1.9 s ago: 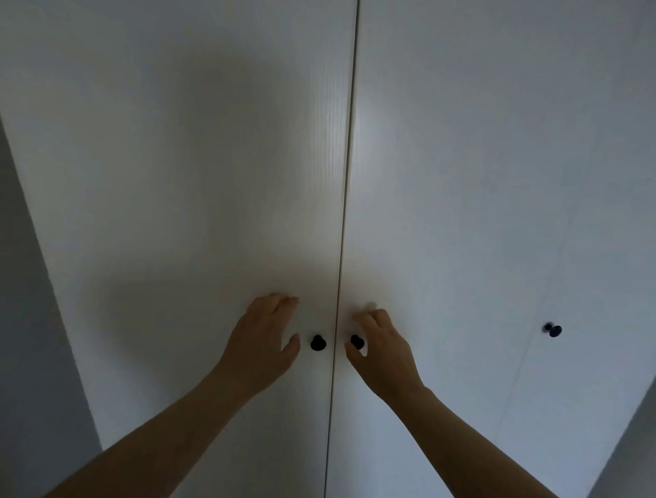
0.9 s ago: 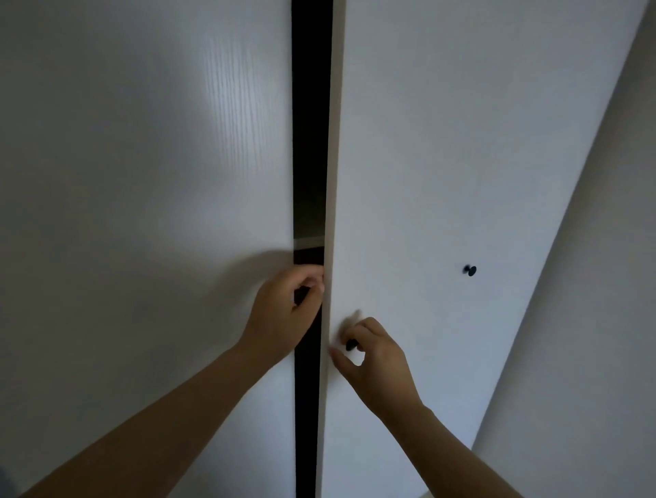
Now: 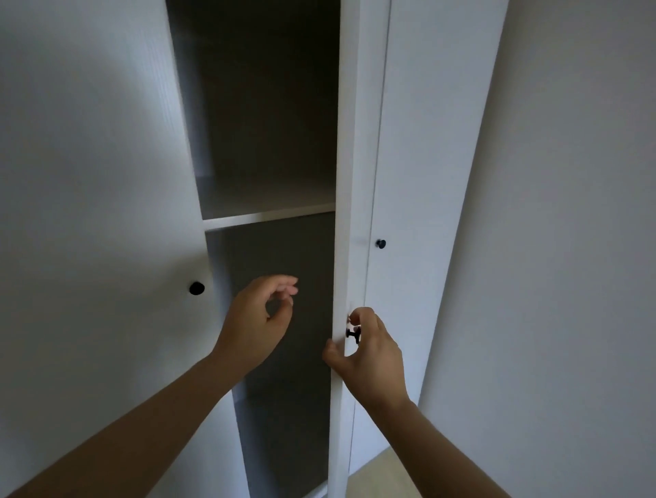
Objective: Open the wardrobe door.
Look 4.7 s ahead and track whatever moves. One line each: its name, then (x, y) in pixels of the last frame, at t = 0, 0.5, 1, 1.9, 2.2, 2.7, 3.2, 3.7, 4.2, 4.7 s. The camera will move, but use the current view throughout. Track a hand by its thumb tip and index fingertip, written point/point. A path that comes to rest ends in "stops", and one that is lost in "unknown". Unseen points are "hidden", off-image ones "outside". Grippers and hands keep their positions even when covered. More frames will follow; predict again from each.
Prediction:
white wardrobe door, right-hinged: (354, 246) (409, 254) (424, 235) (424, 235) (424, 235) (424, 235) (424, 235) (424, 235) hidden hidden
white wardrobe door, left-hinged: (102, 257) (102, 257) (102, 257) (102, 257) (102, 257) (156, 222) (139, 236) outside hidden hidden
left hand: (288, 299)/(295, 281) (363, 329)/(368, 305) (386, 341)/(388, 322) (200, 308)/(187, 283) (205, 301)/(202, 287) (211, 313)/(205, 310) (187, 357)/(176, 347) outside unknown
right hand: (323, 343)/(344, 324) (462, 346)/(469, 352) (478, 352)/(485, 340) (271, 298)/(272, 292) (263, 278)/(263, 273) (227, 250)/(217, 240) (193, 272)/(186, 276) (73, 369)/(89, 375) outside unknown

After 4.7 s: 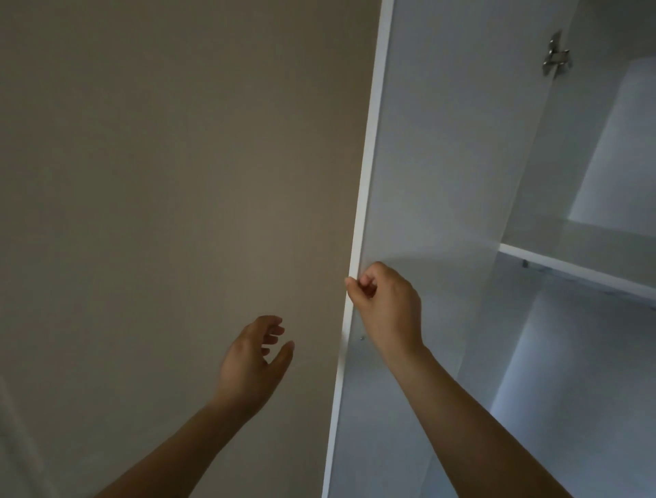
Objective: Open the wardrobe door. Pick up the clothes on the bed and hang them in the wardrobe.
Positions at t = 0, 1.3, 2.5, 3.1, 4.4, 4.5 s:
right hand: (351, 278)/(366, 290) outside unknown

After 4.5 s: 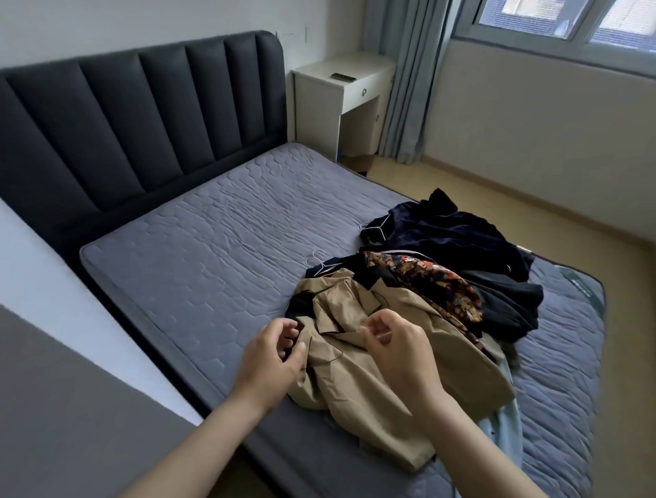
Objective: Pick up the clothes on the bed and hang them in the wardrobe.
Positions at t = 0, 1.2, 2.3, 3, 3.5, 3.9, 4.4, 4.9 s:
tan and black jacket on hanger: (400, 365) (400, 365) (376, 350) (378, 337) (383, 344) (388, 343) (401, 352) (411, 363)
black sweatshirt with patterned sleeves on hanger: (410, 277) (410, 277) (410, 277) (410, 277) (410, 277) (410, 277) (334, 321) (354, 320)
left hand: (302, 344)/(299, 327) (267, 333)/(266, 332) (277, 336)/(275, 336) (278, 324)/(277, 323) (283, 320)/(282, 318) (294, 312)/(291, 308) (305, 309)/(296, 309) (311, 311)/(304, 306)
right hand: (360, 329)/(367, 332) (291, 322)/(302, 318) (307, 328)/(312, 325) (300, 318)/(318, 310) (306, 336)/(328, 334) (315, 317)/(332, 334) (340, 331)/(340, 330) (357, 337)/(356, 331)

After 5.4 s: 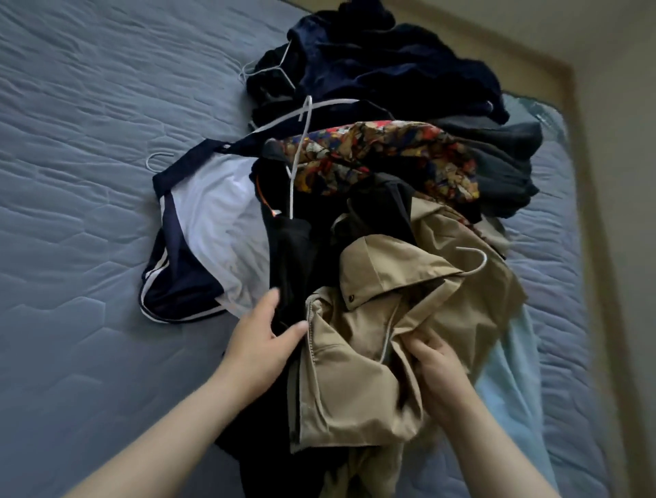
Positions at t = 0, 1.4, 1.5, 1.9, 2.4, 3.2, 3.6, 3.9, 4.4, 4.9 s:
tan and black jacket on hanger: (400, 323) (411, 361) (408, 363) (400, 366) (415, 372) (635, 409) outside hidden hidden hidden
black sweatshirt with patterned sleeves on hanger: (302, 257) (452, 374) (451, 377) (451, 384) (504, 407) hidden hidden hidden hidden hidden
left hand: (304, 319)/(285, 287) (338, 367)/(329, 343) (338, 366)/(328, 342) (347, 390)/(334, 355) (352, 371)/(337, 355) (652, 375)/(561, 304) outside unknown
right hand: (401, 333)/(394, 320) (417, 400)/(416, 420) (427, 399)/(426, 421) (443, 378)/(428, 376) (462, 371)/(446, 364) outside unknown

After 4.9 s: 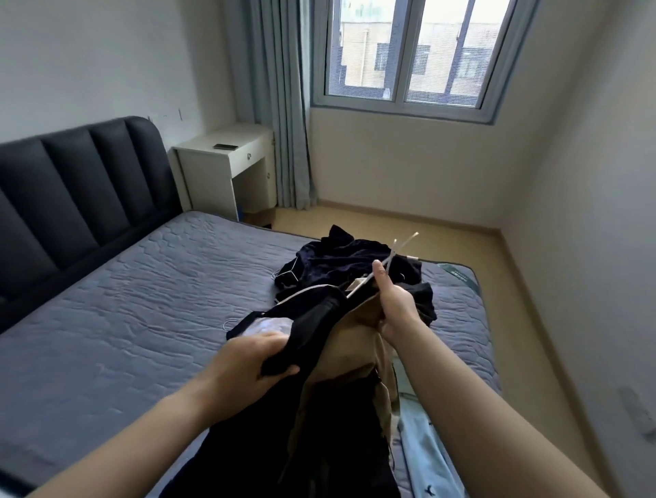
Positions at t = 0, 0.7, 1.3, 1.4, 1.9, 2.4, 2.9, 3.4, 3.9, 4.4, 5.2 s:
tan and black jacket on hanger: (348, 400) (333, 391) (348, 389) (345, 386) (356, 325) (355, 362) hidden hidden hidden hidden hidden
black sweatshirt with patterned sleeves on hanger: (261, 411) (255, 445) (271, 402) (265, 401) (241, 349) outside hidden hidden hidden hidden hidden
left hand: (302, 366)/(295, 355) (310, 334)/(309, 311) (292, 304)/(295, 311) (284, 299)/(287, 306) (224, 237)/(236, 248) (75, 416)/(111, 412) unknown
right hand: (372, 261)/(366, 284) (340, 272)/(337, 285) (359, 301)/(363, 285) (358, 296)/(363, 274) (349, 197)/(351, 189) (286, 232)/(281, 226) unknown

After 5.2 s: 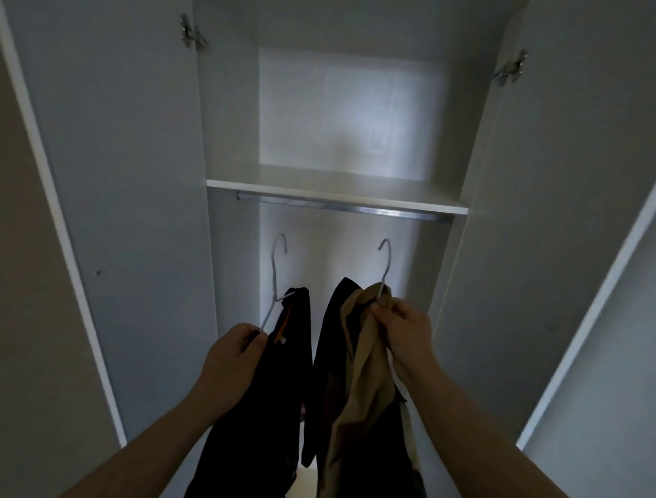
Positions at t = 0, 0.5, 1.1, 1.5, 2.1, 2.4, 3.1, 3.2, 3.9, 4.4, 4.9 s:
tan and black jacket on hanger: (361, 395) (320, 326) (317, 293) (315, 293) (303, 281) (303, 278) (294, 271) (292, 269) (289, 271) (294, 276) (296, 271)
black sweatshirt with patterned sleeves on hanger: (261, 411) (244, 327) (255, 297) (260, 290) (259, 270) (261, 263) (256, 269) stops
left hand: (261, 333)/(268, 347) (251, 278)/(256, 286) (258, 258)/(258, 265) (257, 250)/(256, 257) (260, 231)/(259, 237) (259, 225)/(259, 232) (260, 238)/(253, 236) (258, 239)/(251, 237) (248, 245)/(243, 242) (250, 247)/(246, 245) (263, 247)/(261, 246)
right hand: (371, 308)/(370, 302) (332, 274)/(330, 270) (326, 258)/(324, 252) (318, 256)/(316, 252) (313, 252)/(311, 248) (312, 250)/(311, 247) (295, 235)/(293, 232) (292, 229)/(289, 226) (292, 220)/(291, 220) (298, 227)/(297, 229) (300, 233)/(302, 234)

